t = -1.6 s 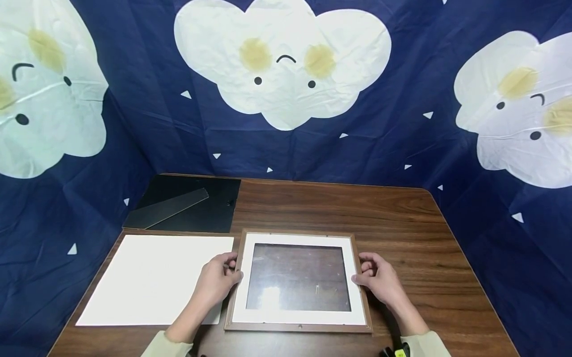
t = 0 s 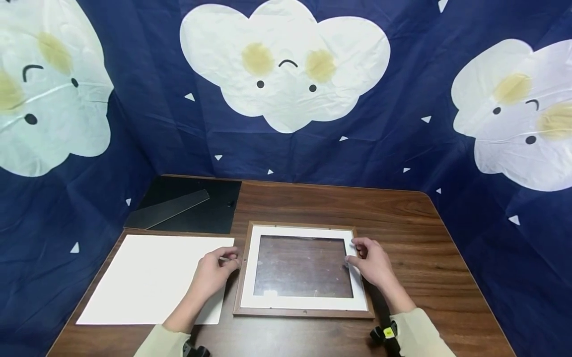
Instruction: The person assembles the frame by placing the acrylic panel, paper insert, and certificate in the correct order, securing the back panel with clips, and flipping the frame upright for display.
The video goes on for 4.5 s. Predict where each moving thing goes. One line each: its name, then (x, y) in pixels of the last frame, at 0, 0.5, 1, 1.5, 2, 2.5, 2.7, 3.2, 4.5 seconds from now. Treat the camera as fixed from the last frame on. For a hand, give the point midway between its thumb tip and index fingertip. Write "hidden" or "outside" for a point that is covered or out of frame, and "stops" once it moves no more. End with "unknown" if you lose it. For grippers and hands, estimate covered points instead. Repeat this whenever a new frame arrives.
left hand: (228, 256) (215, 252) (195, 248) (172, 239) (148, 241) (128, 245) (124, 247) (117, 252) (106, 266)
right hand: (343, 251) (319, 245) (283, 242) (259, 240) (238, 240) (226, 246) (222, 250) (213, 257) (205, 258)

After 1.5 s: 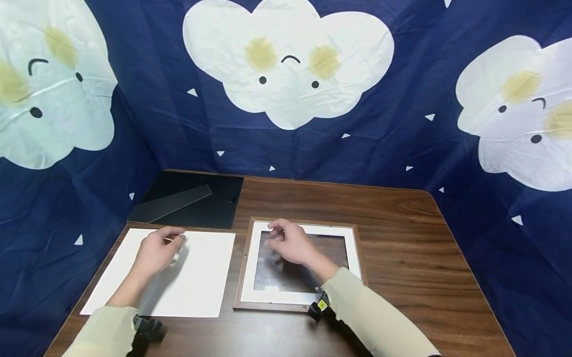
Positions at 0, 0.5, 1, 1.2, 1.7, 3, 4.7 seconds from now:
left hand: (174, 234) (151, 235) (131, 238) (127, 241) (120, 245) (109, 259) unknown
right hand: (259, 236) (238, 236) (227, 241) (223, 245) (214, 252) (206, 253) (207, 251)

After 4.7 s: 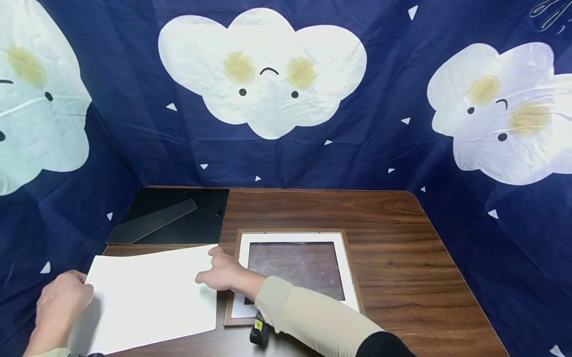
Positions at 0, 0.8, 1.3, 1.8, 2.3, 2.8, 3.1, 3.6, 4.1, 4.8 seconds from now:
white certificate sheet: (146, 297) (148, 296) (150, 294) (155, 291) (173, 287) (192, 281) (205, 277) (220, 274) (237, 274) (266, 273)
right hand: (194, 267) (198, 262) (199, 259) (209, 255) (224, 254) (244, 254) (257, 250) (270, 254) (286, 256) (313, 255)

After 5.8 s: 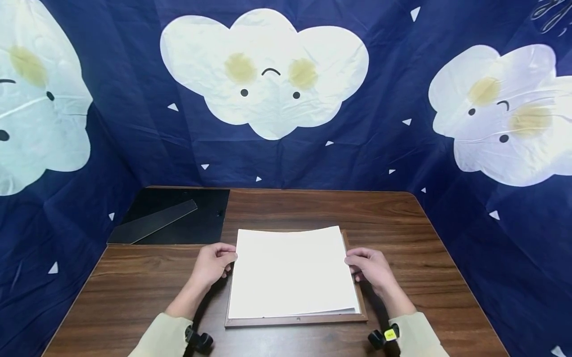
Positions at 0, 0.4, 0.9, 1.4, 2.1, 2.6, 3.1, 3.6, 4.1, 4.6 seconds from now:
left hand: (227, 255) (231, 254) (232, 255) (229, 251) (232, 245) (229, 244) (214, 238) (197, 230) (174, 228) (162, 221)
right hand: (339, 258) (342, 261) (342, 265) (342, 263) (341, 253) (339, 248) (318, 230) (290, 220) (267, 218) (244, 217)

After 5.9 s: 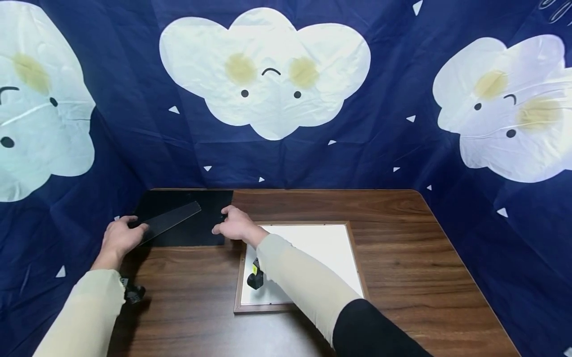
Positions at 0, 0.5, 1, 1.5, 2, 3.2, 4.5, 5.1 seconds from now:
black back panel with stand: (178, 217) (178, 217) (178, 218) (178, 218) (178, 218) (182, 220) (193, 223) (201, 224)
left hand: (128, 220) (121, 225) (120, 227) (123, 228) (120, 230) (113, 231) (122, 237) unknown
right hand: (209, 222) (210, 227) (207, 229) (207, 228) (207, 224) (218, 224) (236, 227) (246, 227)

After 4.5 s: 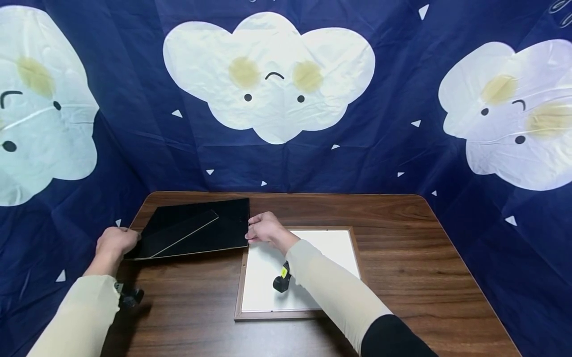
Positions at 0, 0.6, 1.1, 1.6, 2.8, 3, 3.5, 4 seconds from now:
black back panel with stand: (195, 227) (203, 228) (217, 227) (231, 227) (276, 247) (282, 252) (291, 262) (298, 266)
right hand: (238, 231) (248, 232) (264, 230) (280, 230) (326, 253) (332, 258) (343, 268) (348, 274)

